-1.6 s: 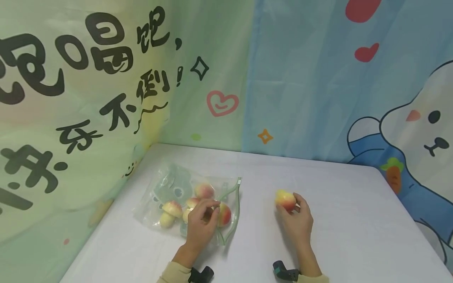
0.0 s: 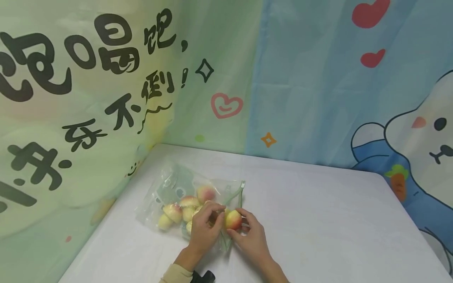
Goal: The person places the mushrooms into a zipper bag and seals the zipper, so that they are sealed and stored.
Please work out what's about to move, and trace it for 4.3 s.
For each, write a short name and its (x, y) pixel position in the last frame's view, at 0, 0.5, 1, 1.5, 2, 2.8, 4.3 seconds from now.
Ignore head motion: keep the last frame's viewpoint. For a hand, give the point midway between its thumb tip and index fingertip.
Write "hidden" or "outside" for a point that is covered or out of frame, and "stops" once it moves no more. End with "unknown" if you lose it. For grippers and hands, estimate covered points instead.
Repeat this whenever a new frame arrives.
yellow and red toy mushroom: (233, 219) (229, 220) (225, 225) hidden hidden (215, 228) (215, 228)
left hand: (230, 209) (230, 209) (232, 208) (235, 210) (240, 211) (245, 177) (239, 168)
right hand: (237, 217) (232, 217) (235, 216) (254, 194) (249, 179) (248, 180) (242, 249)

